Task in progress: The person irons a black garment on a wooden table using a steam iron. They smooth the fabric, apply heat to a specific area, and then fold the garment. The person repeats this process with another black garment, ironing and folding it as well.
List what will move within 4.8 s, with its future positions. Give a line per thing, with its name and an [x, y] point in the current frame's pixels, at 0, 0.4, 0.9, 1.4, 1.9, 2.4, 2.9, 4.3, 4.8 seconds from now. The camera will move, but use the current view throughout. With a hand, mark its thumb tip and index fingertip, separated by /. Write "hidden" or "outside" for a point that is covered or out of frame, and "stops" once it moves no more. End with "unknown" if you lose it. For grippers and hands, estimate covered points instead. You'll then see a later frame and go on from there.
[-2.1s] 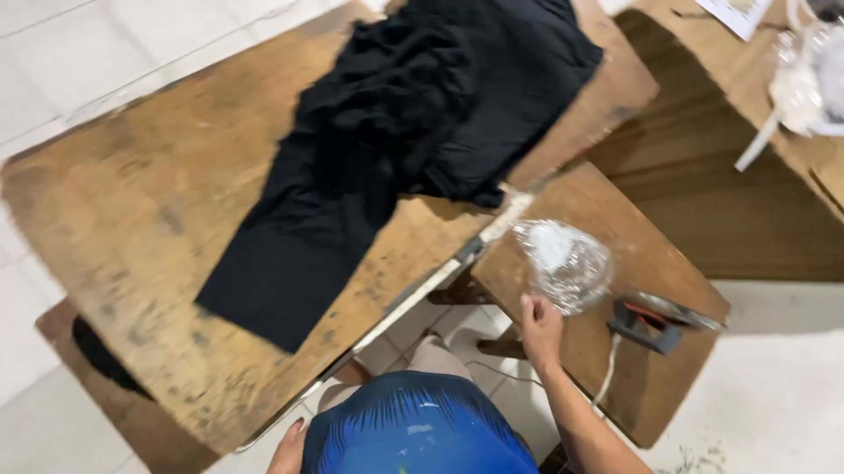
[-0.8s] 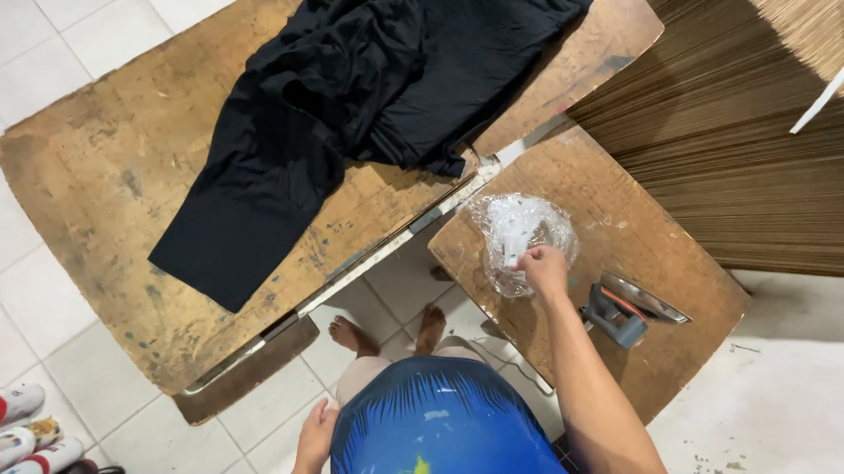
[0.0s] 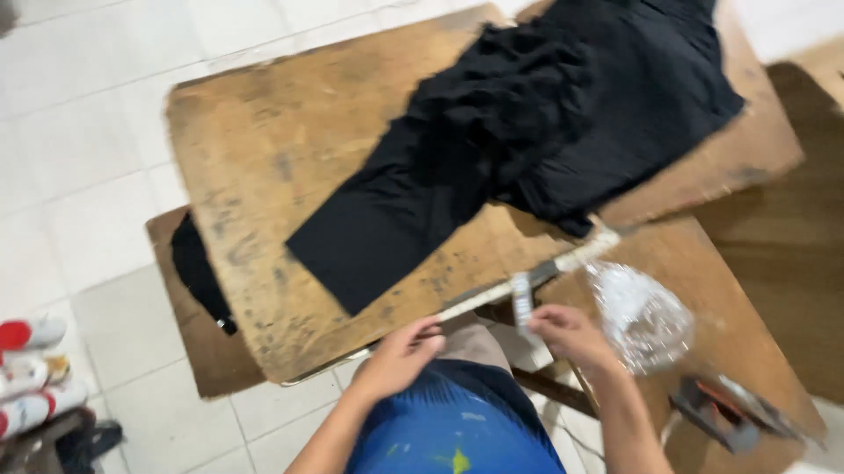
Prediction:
small printed transfer label: [522, 305] [382, 298] [348, 247] stops
left hand: [439, 341]/[440, 320] [387, 297]/[384, 307] [344, 285]/[316, 256] [362, 275]/[330, 247] stops
right hand: [528, 324]/[527, 327] [395, 309]/[393, 310] [357, 256]/[366, 260] [358, 251]/[344, 238] [356, 255]/[339, 237] [353, 258]/[340, 241] [352, 258]/[336, 240] [355, 260]/[342, 242] [356, 260]/[343, 242]

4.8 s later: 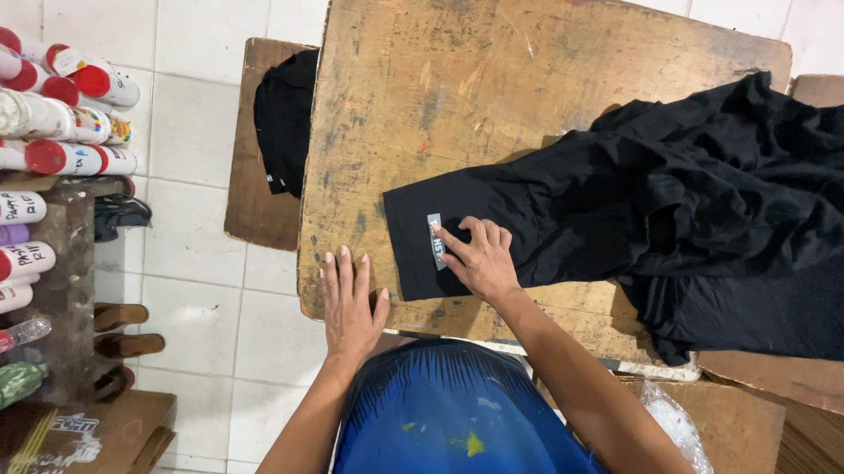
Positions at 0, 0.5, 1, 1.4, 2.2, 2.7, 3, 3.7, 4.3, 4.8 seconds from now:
left hand: [385, 291]/[366, 255] [434, 288]/[436, 255] [436, 294]/[434, 256] [399, 299]/[384, 260] [392, 307]/[376, 267] stops

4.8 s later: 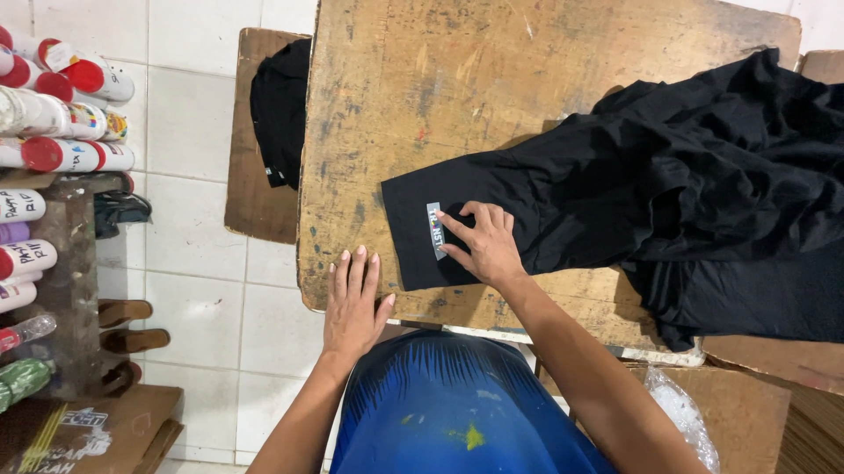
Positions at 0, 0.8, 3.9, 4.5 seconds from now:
clothes iron: hidden hidden outside [481, 309]
left hand: [393, 295]/[376, 256] [410, 271]/[410, 238] [412, 270]/[436, 246] [407, 270]/[433, 247]
right hand: [442, 247]/[444, 218] [443, 247]/[442, 217] outside [472, 318]/[497, 323]

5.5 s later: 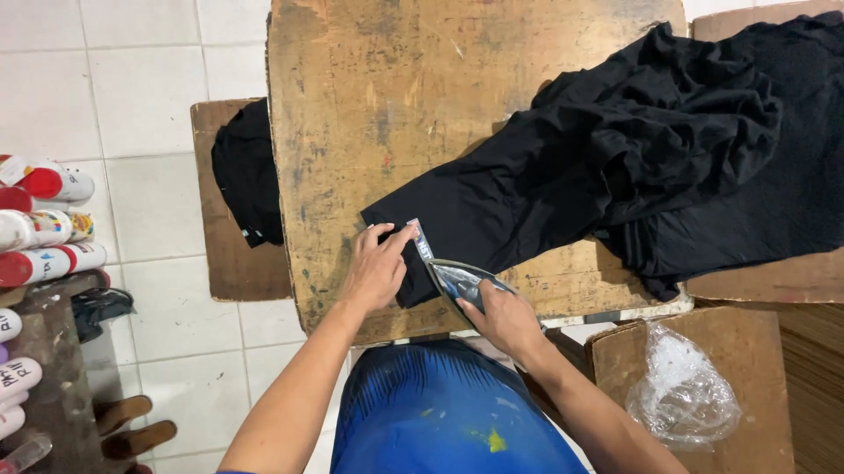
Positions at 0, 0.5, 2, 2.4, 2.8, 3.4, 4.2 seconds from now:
clothes iron: [470, 291] [454, 274] [445, 254] [447, 259] [450, 259] [460, 282] [465, 268]
left hand: [398, 262]/[413, 226] [396, 261]/[410, 225] [389, 254]/[376, 220] stops
right hand: [461, 302]/[485, 305] [445, 284]/[471, 289] [434, 264]/[461, 271] [438, 270]/[464, 276] [440, 273]/[466, 278] [452, 294]/[476, 298] [460, 279]/[485, 282]

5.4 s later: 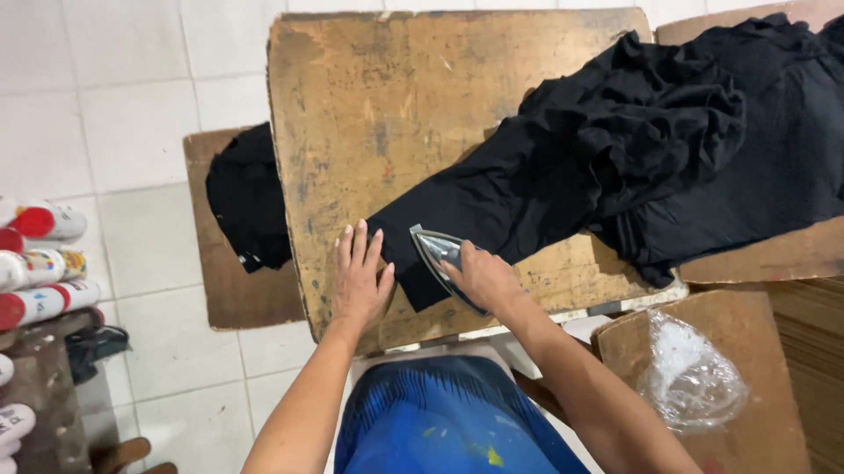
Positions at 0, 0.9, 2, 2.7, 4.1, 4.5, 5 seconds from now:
black long-sleeved shirt: [587, 147] [587, 147] [587, 147] [587, 147] [614, 169] [618, 165] [325, 143]
small printed transfer label: [415, 230] [415, 230] [415, 230] [415, 230] [424, 258] [405, 262] [142, 293]
clothes iron: [450, 263] outside outside hidden hidden hidden hidden
left hand: [391, 264]/[381, 231] [415, 395]/[403, 385] [465, 344]/[467, 332] [391, 271]/[382, 270] [393, 305]/[388, 283] [343, 385]/[347, 370] outside
right hand: [443, 266]/[469, 266] [643, 449]/[647, 471] outside [602, 236]/[611, 226] [688, 191]/[690, 147] [830, 102]/[824, 87] unknown

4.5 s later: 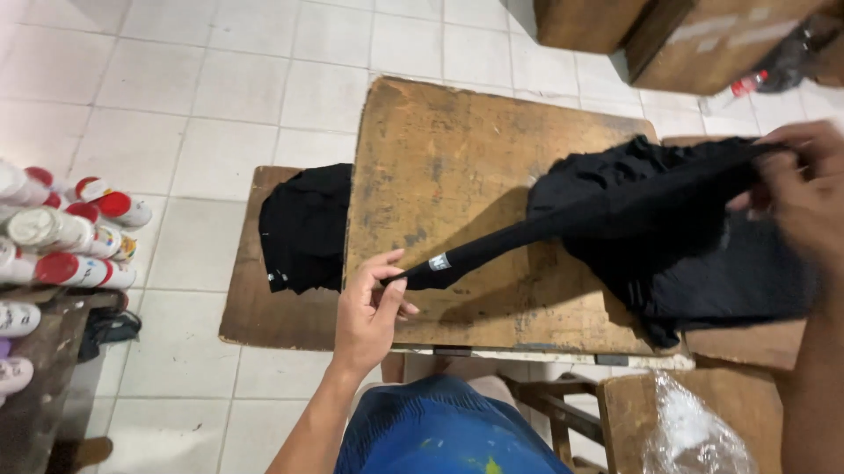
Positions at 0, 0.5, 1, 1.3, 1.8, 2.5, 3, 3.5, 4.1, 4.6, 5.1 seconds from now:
black long-sleeved shirt: [626, 204] [438, 96] [276, 67] [288, 180] [300, 212] stops
black garment: [738, 270] [738, 270] [738, 270] [738, 270] [738, 270] [738, 270] [738, 270] [738, 270] [738, 270] [704, 225] [751, 197]
small printed transfer label: [439, 262] [259, 200] [226, 251] [303, 279] [298, 247] [298, 247] [298, 247] hidden hidden hidden hidden
left hand: [401, 282]/[404, 275] [132, 340]/[122, 323] [58, 249]/[60, 240] [194, 257]/[210, 260] [207, 277]/[196, 281] [310, 380]/[305, 375] [395, 370]/[397, 382] [441, 319]/[439, 317] [482, 285]/[464, 243] [493, 276]/[471, 239] [474, 290]/[449, 255]

